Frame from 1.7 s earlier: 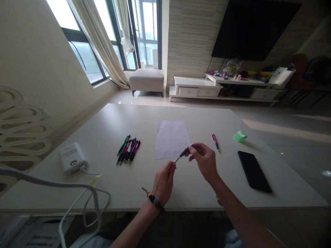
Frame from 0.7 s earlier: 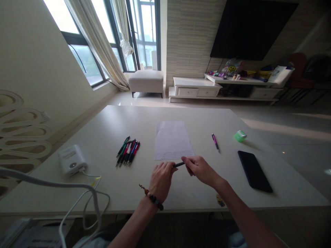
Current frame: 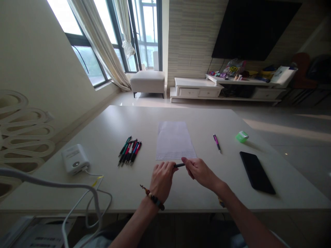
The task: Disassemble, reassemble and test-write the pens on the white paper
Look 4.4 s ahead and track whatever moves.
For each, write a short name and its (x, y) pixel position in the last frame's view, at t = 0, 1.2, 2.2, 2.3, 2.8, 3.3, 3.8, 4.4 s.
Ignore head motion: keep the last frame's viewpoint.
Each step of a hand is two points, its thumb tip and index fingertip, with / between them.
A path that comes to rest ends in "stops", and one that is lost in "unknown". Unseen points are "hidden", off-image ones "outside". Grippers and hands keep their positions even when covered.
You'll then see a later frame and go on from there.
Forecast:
black and white pen: (179, 165) (178, 164) (176, 162) (166, 161) (194, 147) (213, 149) (216, 149) (209, 149)
left hand: (176, 168)/(176, 168) (178, 168)/(177, 168) (176, 163)/(176, 163) (169, 156)/(169, 158) (191, 166)/(194, 172) (205, 188)/(206, 193) (189, 175)/(193, 171) (184, 175)/(182, 163)
right hand: (185, 158)/(190, 173) (183, 161)/(188, 172) (183, 156)/(186, 169) (181, 159)/(181, 161) (198, 142)/(196, 142) (224, 137)/(224, 146) (216, 134)/(215, 137) (198, 146)/(197, 151)

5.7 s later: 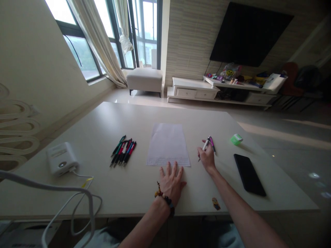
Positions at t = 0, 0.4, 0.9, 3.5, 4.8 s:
black and white pen: (204, 148) (199, 154) (183, 147) (210, 146) (210, 146)
blue pen: (129, 152) (129, 152) (129, 152) (161, 153) (173, 167)
black pen grip with silver tip: hidden hidden hidden (174, 160) (183, 167)
left hand: (184, 182)/(183, 168) (191, 171)/(193, 170) (187, 163)/(187, 168) (170, 159)/(172, 156) (174, 170)/(177, 167)
right hand: (199, 148)/(202, 141) (194, 150)/(194, 139) (180, 159)/(180, 155) (204, 190)/(198, 196) (179, 160)/(180, 174)

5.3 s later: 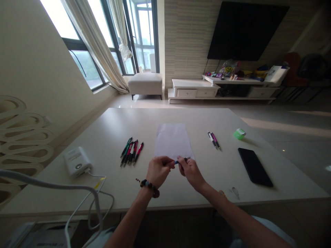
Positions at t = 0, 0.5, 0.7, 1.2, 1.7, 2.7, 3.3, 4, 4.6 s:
blue pen: (175, 163) (178, 156) (177, 158) (173, 156) (173, 166) (172, 161) stops
left hand: (175, 163)/(177, 165) (175, 158)/(179, 156) (175, 160)/(178, 158) (172, 157)/(174, 154) (169, 165)/(176, 165) (171, 161)/(173, 161) (171, 162)/(174, 161) (172, 161)/(175, 161) (174, 161)/(176, 161)
right hand: (177, 156)/(183, 170) (183, 150)/(188, 163) (182, 151)/(186, 163) (180, 151)/(180, 164) (178, 163)/(179, 173) (178, 159)/(178, 162) (179, 159)/(179, 160) (182, 155)/(183, 158) (182, 160)/(184, 157)

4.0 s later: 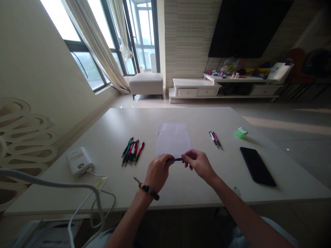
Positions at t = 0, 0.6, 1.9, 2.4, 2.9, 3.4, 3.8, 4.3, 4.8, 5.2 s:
blue pen: (173, 160) (173, 159) (175, 164) (174, 160) (173, 168) (177, 172) (179, 173) (175, 174) (173, 174) (167, 166)
black pen grip with silver tip: (184, 159) (187, 157) (195, 146) (199, 149) (191, 166) (193, 170) stops
thin pen refill: hidden hidden (183, 155) (180, 150) (176, 154) (179, 159) (180, 162) (175, 160) (191, 162) (185, 171)
small pen spring: hidden hidden hidden hidden hidden hidden (193, 152) (179, 166) stops
left hand: (173, 161)/(175, 160) (174, 161)/(176, 160) (178, 162)/(179, 163) (178, 158)/(178, 158) (176, 162)/(178, 166) (180, 166)/(182, 172) (181, 168)/(183, 175) (177, 166)/(178, 172) (178, 166)/(179, 167) (171, 161)/(171, 163)
right hand: (182, 155)/(183, 157) (182, 160)/(184, 156) (196, 144)/(194, 146) (198, 144)/(197, 148) (190, 167)/(190, 157) (185, 156)/(183, 159) (192, 151)/(192, 155) (190, 159)/(190, 164) stops

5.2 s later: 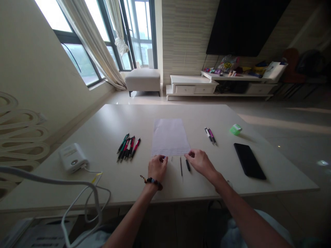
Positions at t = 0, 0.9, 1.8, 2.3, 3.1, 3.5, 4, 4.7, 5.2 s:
blue pen: (162, 162) (164, 169) (165, 167) (166, 162) (170, 168) (168, 168) (153, 169) (154, 168) (162, 169)
thin pen refill: (181, 166) (181, 166) (181, 166) (180, 160) (177, 155) (174, 162) (153, 153) (157, 154) (168, 158)
small pen spring: (172, 158) (172, 158) (172, 158) (172, 158) (172, 158) (172, 158) (172, 158) (166, 160) (176, 151)
left hand: (166, 157)/(166, 159) (156, 164)/(157, 167) (170, 166)/(162, 163) (167, 163)/(166, 165) (173, 169)/(171, 167) (169, 169)/(172, 165) (155, 162)/(160, 161) (158, 161)/(161, 163) (166, 165)/(168, 169)
right hand: (186, 155)/(187, 159) (197, 159)/(197, 162) (185, 174)/(185, 175) (181, 169)/(180, 165) (175, 161)/(174, 161) (175, 160)/(176, 163) (182, 155)/(180, 155) (166, 160)/(166, 157) (178, 150)/(177, 146)

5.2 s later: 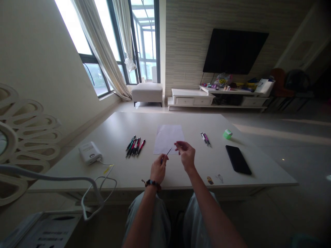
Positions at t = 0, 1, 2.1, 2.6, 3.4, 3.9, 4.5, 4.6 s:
blue pen: (164, 158) (164, 159) (166, 158) (167, 158) (175, 143) (174, 147) stops
black pen grip with silver tip: (185, 158) (183, 152) (174, 152) (175, 153) (181, 137) (179, 140) stops
small pen spring: (175, 144) (171, 149) hidden hidden hidden hidden hidden hidden
left hand: (167, 156)/(169, 161) (167, 157)/(168, 161) (169, 158)/(169, 158) (170, 159)/(170, 160) (178, 143)/(179, 145) (176, 147)/(177, 148) stops
right hand: (177, 144)/(176, 142) (182, 150)/(182, 150) (171, 152)/(174, 150) (171, 152)/(176, 157) (182, 138)/(180, 138) (179, 142)/(179, 142) stops

